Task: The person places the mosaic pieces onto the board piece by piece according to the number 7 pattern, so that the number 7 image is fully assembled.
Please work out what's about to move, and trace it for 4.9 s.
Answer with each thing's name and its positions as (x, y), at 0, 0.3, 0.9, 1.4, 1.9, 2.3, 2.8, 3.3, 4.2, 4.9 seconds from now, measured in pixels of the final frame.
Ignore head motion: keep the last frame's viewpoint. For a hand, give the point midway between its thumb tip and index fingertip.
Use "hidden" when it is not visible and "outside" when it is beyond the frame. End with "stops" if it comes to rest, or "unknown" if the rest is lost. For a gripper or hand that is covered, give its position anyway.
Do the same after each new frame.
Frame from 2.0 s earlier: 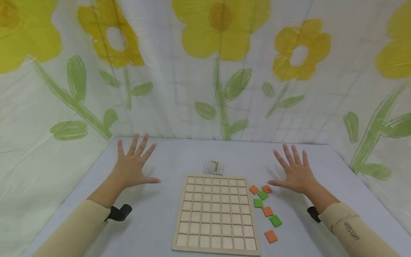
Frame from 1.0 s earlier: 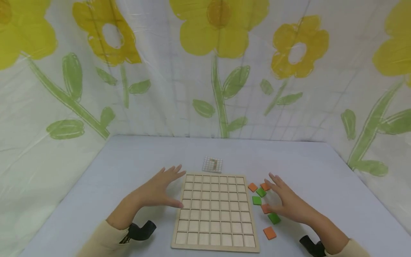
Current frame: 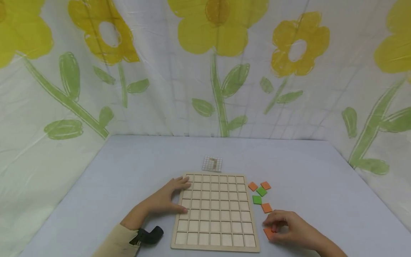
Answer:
orange square mosaic tile: (269, 233) (269, 231) (269, 232) (265, 218) (250, 198) (241, 193) (229, 186) (218, 182) (206, 181) (206, 185)
right hand: (264, 232) (265, 234) (266, 234) (263, 220) (248, 201) (239, 195) (227, 187) (215, 183) (204, 182) (203, 185)

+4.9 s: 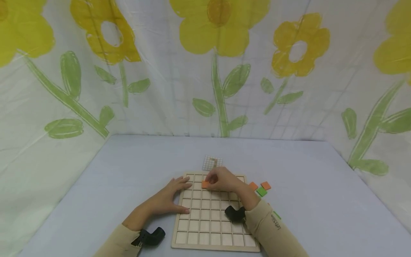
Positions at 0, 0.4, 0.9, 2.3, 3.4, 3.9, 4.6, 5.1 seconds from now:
right hand: (203, 185) (203, 185) (203, 186) (203, 186) (240, 192) (261, 203) (271, 220) (272, 221)

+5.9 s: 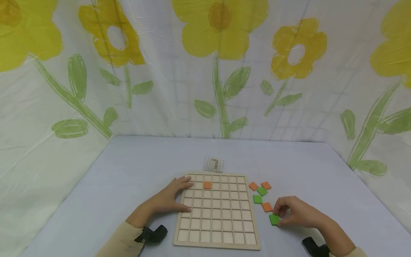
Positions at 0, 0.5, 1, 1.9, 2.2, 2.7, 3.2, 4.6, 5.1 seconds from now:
green square mosaic tile: (275, 220) (266, 212) (253, 201) (235, 191) (226, 188) (216, 183) stops
right hand: (272, 221) (265, 213) (252, 203) (233, 193) (225, 189) (214, 184) stops

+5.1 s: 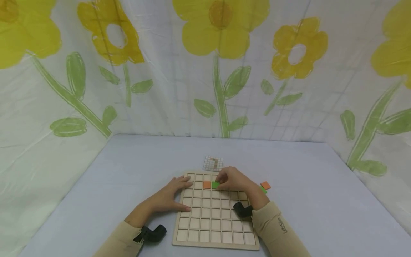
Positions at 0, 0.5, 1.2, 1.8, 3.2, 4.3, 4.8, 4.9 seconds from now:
orange square mosaic tile: (266, 206) (266, 206) (266, 206) (266, 206) (266, 206) (265, 203) (252, 195) (249, 193)
right hand: (213, 186) (213, 186) (221, 181) (245, 188) (263, 207) (262, 204) (248, 196) (244, 195)

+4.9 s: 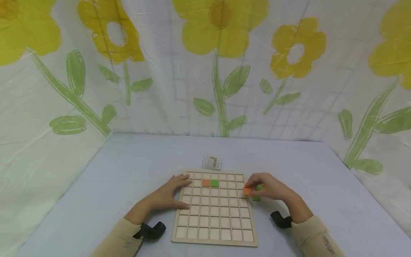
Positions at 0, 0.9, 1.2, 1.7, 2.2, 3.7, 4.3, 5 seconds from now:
orange square mosaic tile: (247, 191) (227, 181) (224, 180) stops
right hand: (243, 193) (223, 182) (220, 181) (219, 183) (220, 184) (222, 181) (240, 191) (252, 197)

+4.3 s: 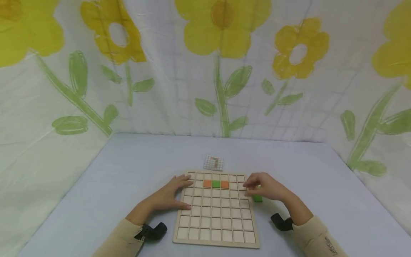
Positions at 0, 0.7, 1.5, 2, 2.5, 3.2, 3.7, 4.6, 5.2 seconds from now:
green square mosaic tile: (258, 198) (257, 197) (257, 199) (257, 199) (254, 193) (237, 190) (229, 190) (226, 192) (225, 192)
right hand: (241, 192) (254, 198) (255, 200) (255, 200) (253, 195) (236, 191) (228, 191) (223, 194) (223, 194)

